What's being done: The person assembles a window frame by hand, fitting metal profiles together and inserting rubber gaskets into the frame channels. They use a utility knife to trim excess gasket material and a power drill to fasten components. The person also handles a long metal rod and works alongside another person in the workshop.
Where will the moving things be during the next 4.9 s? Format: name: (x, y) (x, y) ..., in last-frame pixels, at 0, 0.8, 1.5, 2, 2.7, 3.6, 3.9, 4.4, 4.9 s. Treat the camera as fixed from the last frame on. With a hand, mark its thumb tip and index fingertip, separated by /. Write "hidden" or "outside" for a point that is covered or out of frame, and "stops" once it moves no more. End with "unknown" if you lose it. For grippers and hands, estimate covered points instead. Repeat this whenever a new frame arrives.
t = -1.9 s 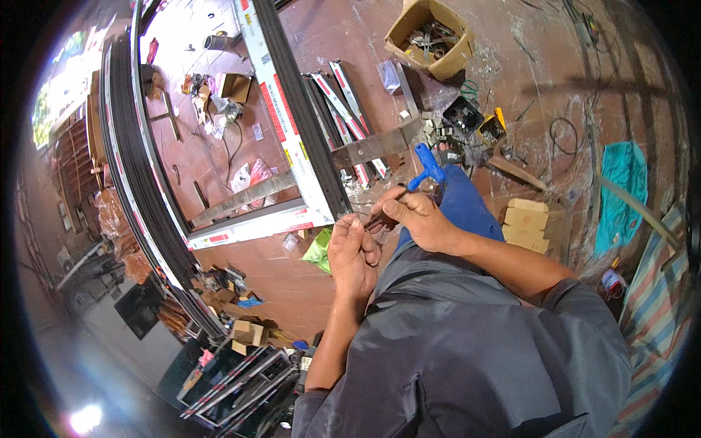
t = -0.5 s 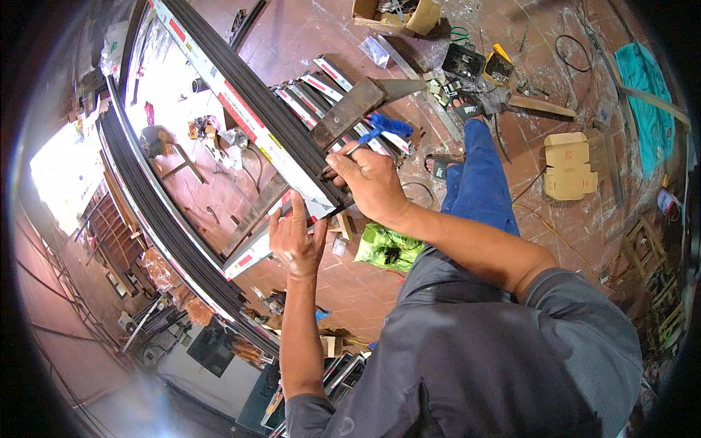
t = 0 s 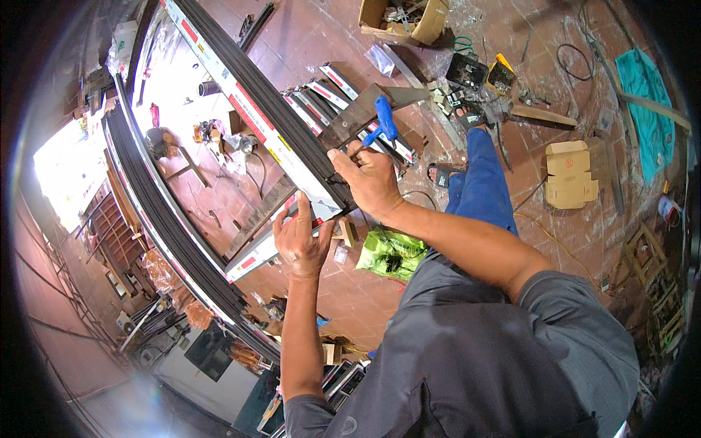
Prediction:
blue T-handle hex key: (379, 126) (400, 153) (394, 149) (394, 164) (396, 167) (397, 162) (399, 166) (407, 167) (399, 154)
left hand: (327, 218)/(302, 192) (337, 202)/(319, 188) (353, 193)/(346, 201) (350, 196)/(344, 201) (349, 230)/(364, 230) (354, 219)/(369, 218) (377, 217)/(391, 220) (376, 200)/(393, 201) (376, 197)/(392, 199)
right hand: (332, 157)/(345, 174) (348, 171)/(361, 198) (384, 220)/(400, 217) (419, 164)/(384, 149) (396, 158)/(394, 136) (394, 132)/(404, 167) (398, 141)/(404, 169) (420, 176)/(402, 160) (401, 140)/(389, 146)

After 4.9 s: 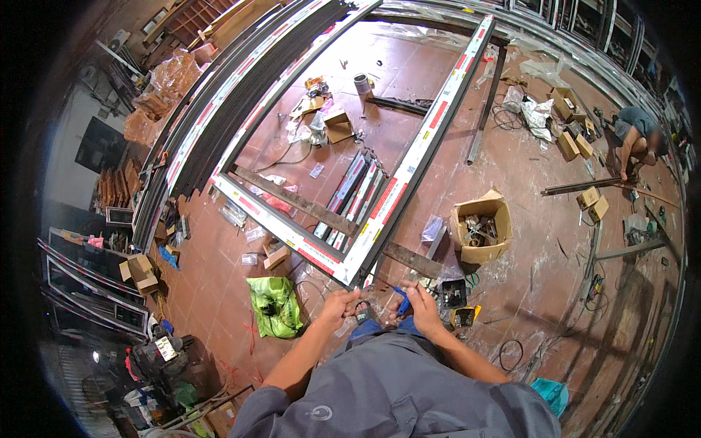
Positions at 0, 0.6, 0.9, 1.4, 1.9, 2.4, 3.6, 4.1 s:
blue T-handle hex key: (400, 293) (431, 317) (412, 320) (305, 294) (265, 266) (237, 234) (214, 220) (225, 211)
black metal window frame with white and red film: (278, 226) (278, 226) (278, 226) (278, 226) (278, 226) (278, 226) (246, 209) (278, 199)
left hand: (358, 289)/(361, 299) (390, 291)/(393, 300) (401, 294)/(404, 303) (299, 288)/(309, 279) (260, 289)/(251, 253) (240, 249)/(231, 235) (213, 220)/(215, 219) (223, 209)/(227, 210)
right hand: (410, 291)/(400, 284) (428, 317)/(429, 322) (408, 323)/(415, 332) (294, 297)/(294, 289) (270, 249)/(270, 249) (237, 221)/(240, 220) (221, 191)/(225, 192) (249, 199)/(245, 173)

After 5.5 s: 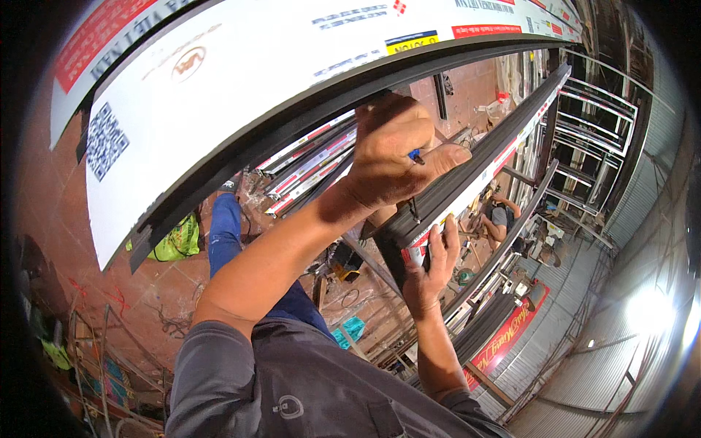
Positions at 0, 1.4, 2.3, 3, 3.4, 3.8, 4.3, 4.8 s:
blue T-handle hex key: (415, 159) (393, 140) (392, 176) (411, 163) (398, 162) (442, 152) (420, 164) (397, 176)
black metal window frame with white and red film: (407, 263) (419, 276) (417, 284) (419, 284) (418, 284) (419, 284) (412, 274) (412, 258)
left hand: (461, 161)/(436, 149) (409, 154)/(396, 164) (412, 164)/(411, 155) (401, 147)/(409, 151) (414, 171)/(404, 145) (443, 172)/(439, 145) (496, 172)/(460, 150) (427, 171)/(401, 168)
right hand: (409, 250)/(435, 227) (404, 207)/(425, 203) (403, 217)/(415, 208) (404, 212)/(418, 205) (404, 210)/(411, 199) (416, 215)/(431, 194) (385, 260)/(439, 221) (390, 255)/(438, 219)

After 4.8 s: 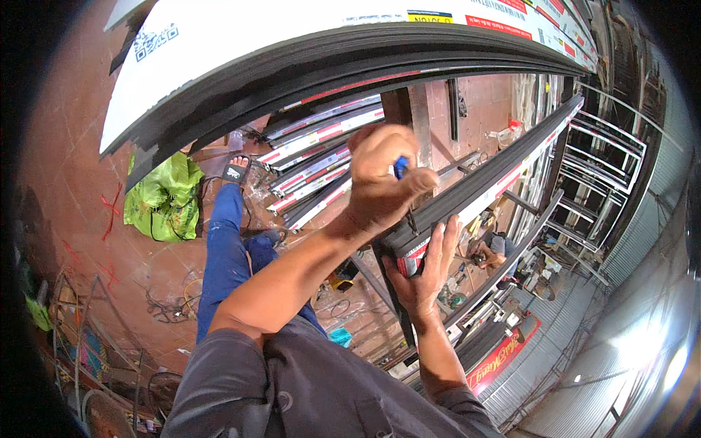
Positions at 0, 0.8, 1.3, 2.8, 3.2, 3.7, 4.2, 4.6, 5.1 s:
blue T-handle hex key: (402, 170) (399, 182) (390, 160) (359, 145) (362, 133) (344, 90) (329, 55) (343, 90) (345, 86)
black metal window frame with white and red film: (407, 268) (404, 281) (398, 266) (407, 298) (400, 288) (409, 301) stops
left hand: (432, 166)/(407, 164) (411, 146)/(423, 148) (411, 178)/(402, 134) (364, 144)/(363, 128) (367, 120)/(380, 109) (386, 93)/(367, 86) (351, 39)/(340, 47) (342, 70)/(353, 81) (348, 80)/(344, 93)
right hand: (386, 257)/(439, 223) (387, 258)/(440, 224) (384, 255)/(438, 222) (377, 244)/(417, 212) (362, 226)/(383, 215) (380, 249)/(422, 230) (365, 274)/(414, 255) (365, 281)/(412, 262) (367, 279)/(413, 262)

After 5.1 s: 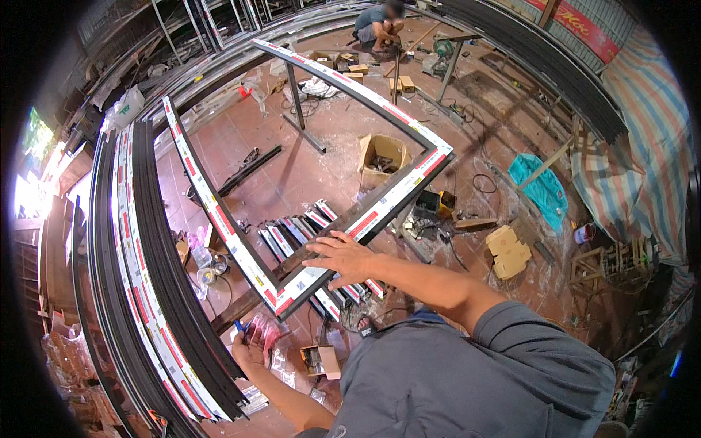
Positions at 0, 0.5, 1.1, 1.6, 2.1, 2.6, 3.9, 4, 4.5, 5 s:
blue T-handle hex key: (241, 327) (229, 324) (222, 322) (224, 324) (283, 357) (416, 294) (510, 234) (498, 219) (474, 189) (538, 225)
left hand: (237, 329)/(245, 325) (231, 315)/(231, 324) (222, 313)/(222, 320) (223, 321)/(234, 327) (285, 353)/(286, 354) (422, 302)/(415, 301) (421, 173)/(413, 159) (414, 163)/(393, 156) (401, 149)/(371, 144) (389, 158)/(357, 156)

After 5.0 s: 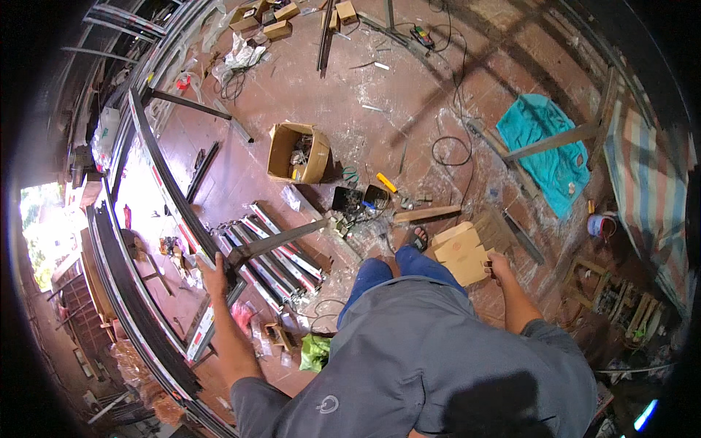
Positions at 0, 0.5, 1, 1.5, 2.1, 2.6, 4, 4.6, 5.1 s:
blue T-handle hex key: (490, 263) (502, 219) hidden hidden hidden hidden hidden hidden hidden
left hand: (215, 254)/(195, 255) (219, 253)/(207, 262) (210, 250)/(207, 263) (225, 261)/(211, 281) (285, 111)/(281, 121) (257, 81)/(257, 88) (247, 12)/(247, 17) (262, 4)/(262, 10) outside
right hand: (487, 252)/(485, 255) (507, 222)/(505, 224) (481, 180)/(485, 187) (401, 26)/(405, 31) outside outside outside outside outside

